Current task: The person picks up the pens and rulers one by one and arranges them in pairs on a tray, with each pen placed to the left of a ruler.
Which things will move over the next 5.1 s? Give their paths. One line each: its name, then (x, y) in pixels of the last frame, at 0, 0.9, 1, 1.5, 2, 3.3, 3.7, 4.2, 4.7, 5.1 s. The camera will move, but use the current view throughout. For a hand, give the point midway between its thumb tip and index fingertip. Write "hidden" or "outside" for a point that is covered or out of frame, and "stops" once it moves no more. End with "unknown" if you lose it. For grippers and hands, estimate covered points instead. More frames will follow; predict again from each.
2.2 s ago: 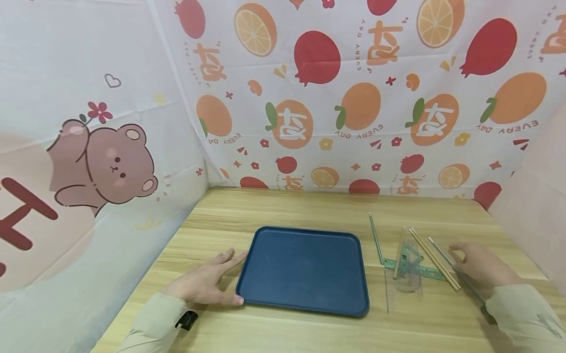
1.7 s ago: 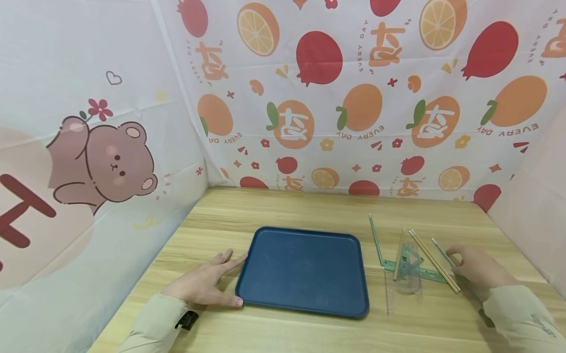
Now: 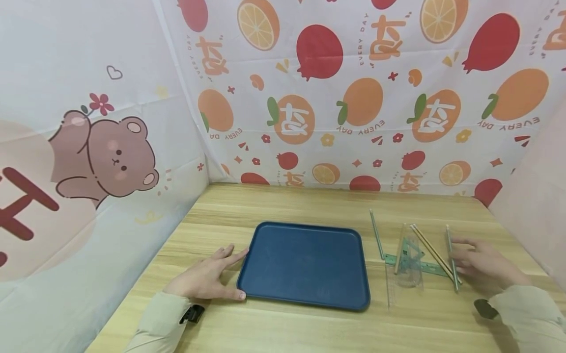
green pencil: (452, 258) (432, 248) (431, 247) (427, 246) (410, 245) (360, 243) (348, 243) (334, 243) (319, 247) (307, 250)
right hand: (439, 249) (419, 239) (419, 239) (414, 237) (395, 236) (344, 231) (332, 232) (317, 233) (302, 236) (290, 239)

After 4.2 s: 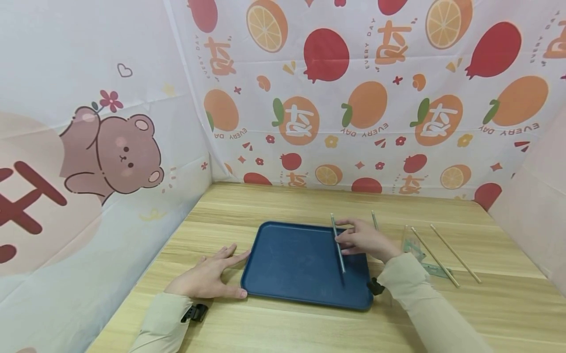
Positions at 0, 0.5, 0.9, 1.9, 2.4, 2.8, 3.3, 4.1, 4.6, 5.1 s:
green pencil: (338, 243) (323, 247) (310, 250) (285, 253) (278, 254) (274, 254) (268, 254) (263, 256) (258, 258) (257, 258)
right hand: (321, 233) (306, 236) (293, 238) (268, 242) (260, 242) (257, 243) (251, 244) (247, 245) (243, 246) (241, 247)

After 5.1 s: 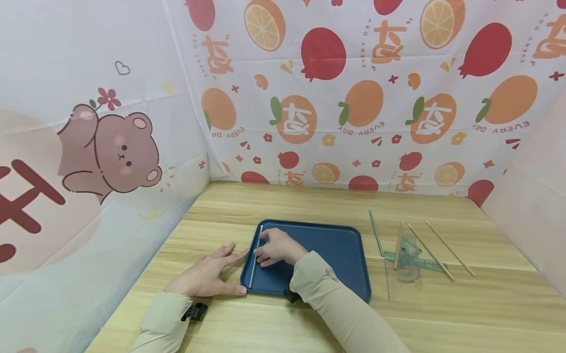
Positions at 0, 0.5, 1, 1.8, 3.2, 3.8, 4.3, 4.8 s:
right hand: (240, 246) (240, 246) (243, 247) (254, 245) (279, 240) (294, 236) (311, 235) (326, 237)

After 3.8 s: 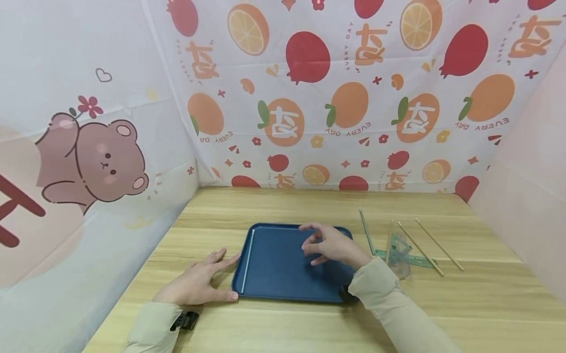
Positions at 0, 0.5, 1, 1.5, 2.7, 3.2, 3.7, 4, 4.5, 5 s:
right hand: (285, 239) (302, 237) (317, 239) (325, 238) (356, 232) (372, 232) (384, 235) (390, 238) (391, 242) (390, 244)

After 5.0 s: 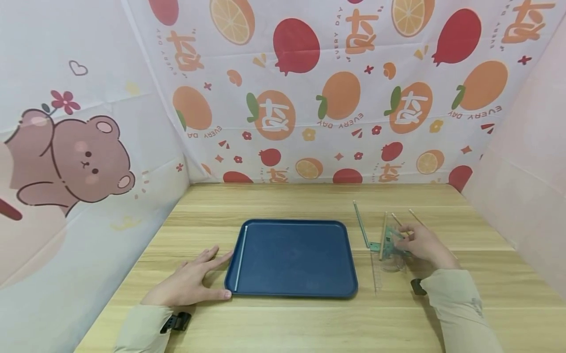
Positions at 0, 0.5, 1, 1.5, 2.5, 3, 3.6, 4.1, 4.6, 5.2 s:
clear straight ruler: (394, 243) (394, 242) (393, 242) (393, 242) (392, 241) (391, 240) (389, 240) (387, 239) stops
yellow pencil: (398, 221) (398, 221) (407, 218) (430, 237) stops

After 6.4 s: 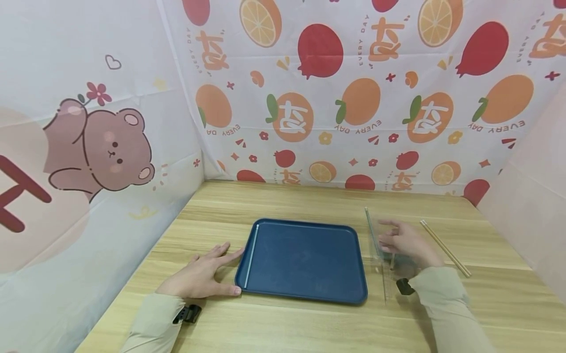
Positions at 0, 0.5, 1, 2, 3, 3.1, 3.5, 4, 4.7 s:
clear straight ruler: (376, 245) (365, 245) (352, 244) (330, 244) (308, 247) (306, 248) (299, 249) (289, 251) (274, 254)
right hand: (365, 231) (353, 229) (340, 229) (317, 231) (295, 234) (293, 235) (286, 237) (275, 239) (259, 242)

